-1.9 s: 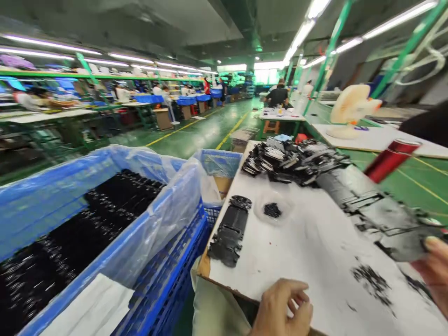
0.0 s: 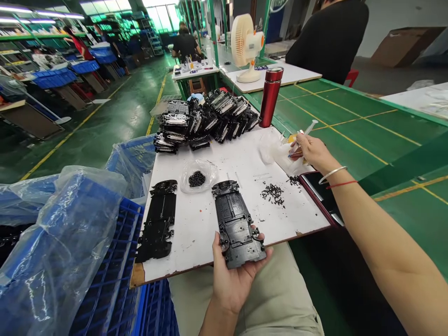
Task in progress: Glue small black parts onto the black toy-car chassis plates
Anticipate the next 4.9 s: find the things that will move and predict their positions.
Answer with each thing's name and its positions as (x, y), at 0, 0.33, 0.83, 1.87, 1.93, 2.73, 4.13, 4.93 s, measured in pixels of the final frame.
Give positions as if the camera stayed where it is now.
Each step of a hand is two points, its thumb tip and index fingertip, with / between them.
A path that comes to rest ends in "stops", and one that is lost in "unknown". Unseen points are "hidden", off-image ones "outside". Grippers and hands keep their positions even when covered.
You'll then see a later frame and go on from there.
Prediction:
black toy-car chassis plate: (236, 223) (234, 221) (235, 217) stops
glue syringe with blue tip: (304, 135) (314, 131) (299, 253) (255, 245) (255, 244) (256, 242) (256, 242) (257, 235)
left hand: (222, 233)/(243, 223) (219, 229)/(247, 223) (220, 225)/(252, 220) (224, 226)/(256, 222) (223, 226)/(256, 222) (222, 225)/(254, 221) (222, 225)/(255, 221) (223, 224)/(250, 217)
right hand: (293, 132)/(291, 147) (306, 124)/(301, 138) (307, 283)/(285, 258) (251, 317)/(263, 301) (251, 317)/(263, 301) (250, 312)/(261, 300) (254, 308)/(263, 300) (292, 283)/(274, 284)

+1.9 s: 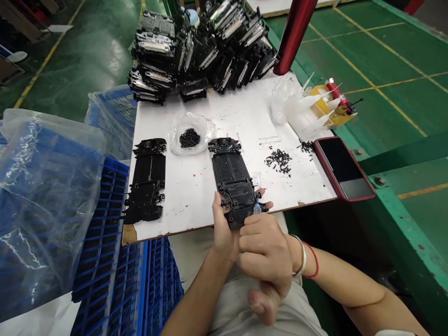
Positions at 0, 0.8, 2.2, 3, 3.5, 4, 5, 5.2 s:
black toy-car chassis plate: (233, 182) (233, 181) (233, 180) (232, 181) (231, 181) (249, 180) (247, 176) (247, 176)
glue syringe with blue tip: (258, 216) (258, 213) (257, 213) (260, 207) (317, 243) (341, 222) (311, 205) (309, 205)
left hand: (220, 192)/(258, 191) (219, 191)/(256, 189) (218, 191)/(257, 189) (219, 190)/(252, 185) (218, 190)/(252, 187) (238, 186)/(258, 182) (241, 186)/(259, 177) (241, 185)/(258, 177)
right hand: (249, 300)/(262, 275) (248, 295)/(259, 273) (255, 294)/(260, 272) (314, 276)/(278, 262) (353, 262)/(304, 245) outside/(398, 243) (361, 191)/(329, 216) (357, 192)/(328, 218)

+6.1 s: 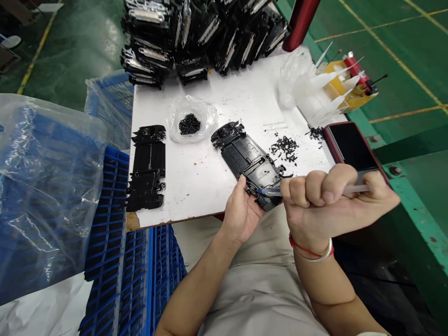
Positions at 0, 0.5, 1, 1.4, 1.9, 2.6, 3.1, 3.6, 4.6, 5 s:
black toy-car chassis plate: (249, 164) (249, 165) (248, 165) (247, 167) (245, 165) (234, 166) (233, 164) (229, 166) stops
glue syringe with blue tip: (315, 190) (319, 192) (315, 190) (318, 193) outside (367, 59) stops
left hand: (245, 174)/(266, 166) (244, 174)/(263, 165) (244, 174)/(261, 165) (244, 174)/(264, 166) (250, 194)/(239, 175) (242, 202)/(209, 182) (237, 203)/(210, 180) (232, 209)/(212, 183) (249, 217)/(252, 210) (252, 224)/(251, 224)
right hand: (374, 166)/(336, 204) (383, 167)/(340, 206) (374, 168)/(335, 204) (387, 163)/(344, 204) unknown

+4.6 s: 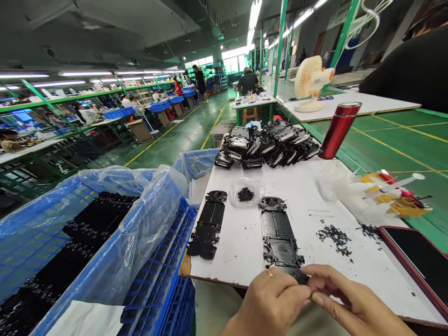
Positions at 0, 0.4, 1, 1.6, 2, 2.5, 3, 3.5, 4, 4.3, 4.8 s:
black toy-car chassis plate: (279, 238) (279, 238) (279, 238) (279, 238) (281, 242) (288, 240) (294, 244) stops
left hand: (307, 295)/(308, 290) (309, 309)/(307, 311) (316, 318)/(309, 322) (299, 303)/(300, 308) (292, 298)/(294, 302) (290, 279)/(297, 280) (312, 269)/(318, 267) (318, 266)/(324, 269) (320, 266)/(322, 271) (324, 267)/(326, 271) (320, 267)/(329, 271)
right hand: (313, 290)/(299, 274) (311, 305)/(301, 292) (316, 310)/(304, 301) (315, 298)/(316, 288) (304, 283)/(310, 280) (317, 278)/(315, 273) (327, 288)/(325, 281) (334, 292)/(331, 286) (331, 291)/(323, 266) (329, 290)/(321, 266) (328, 287)/(319, 264)

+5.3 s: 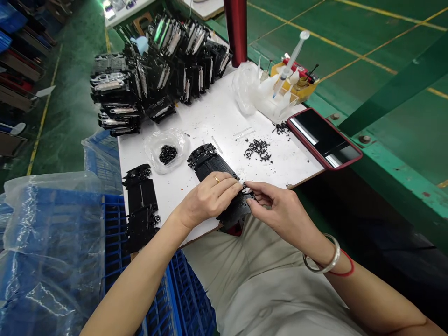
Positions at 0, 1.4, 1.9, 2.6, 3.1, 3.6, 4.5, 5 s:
black toy-car chassis plate: (218, 180) (213, 182) (216, 184) (218, 185) (216, 187) (212, 185) (198, 202) (193, 206)
left hand: (236, 189)/(244, 187) (237, 186)/(235, 192) (238, 184)/(237, 191) (226, 191)/(231, 174) (227, 222)/(214, 203) (231, 227)/(218, 204) (212, 230)/(208, 211) (202, 233)/(201, 212)
right hand: (250, 199)/(242, 184) (249, 196)/(245, 184) (252, 195)/(246, 184) (252, 199)/(247, 184) (249, 201)/(249, 184) (253, 208)/(253, 185) (159, 157)/(164, 154) (149, 152)/(149, 151)

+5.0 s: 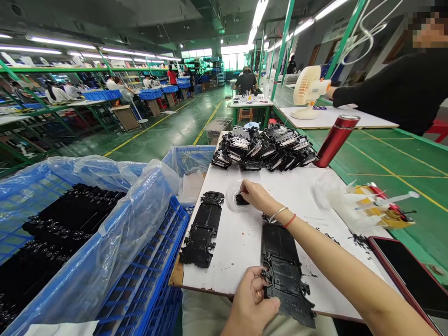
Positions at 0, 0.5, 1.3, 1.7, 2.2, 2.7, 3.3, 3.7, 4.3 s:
black toy-car chassis plate: (283, 267) (286, 265) (285, 257) (282, 255) (281, 254) (282, 254) (285, 262) (287, 260) (289, 261)
left hand: (286, 301)/(272, 274) (277, 284)/(273, 263) (271, 274)/(265, 253) (269, 274)/(265, 252) (268, 274)/(264, 252) (267, 274)/(265, 254) (267, 265)/(267, 265) (270, 268)/(266, 265) (271, 270)/(268, 267)
right hand: (241, 192)/(240, 191) (264, 212)/(263, 214) (280, 255)/(276, 255) (273, 261)/(270, 259) (273, 260)/(274, 263) (274, 263)/(270, 263) (279, 271)/(277, 275) (281, 272)/(282, 278) (286, 277)/(281, 275)

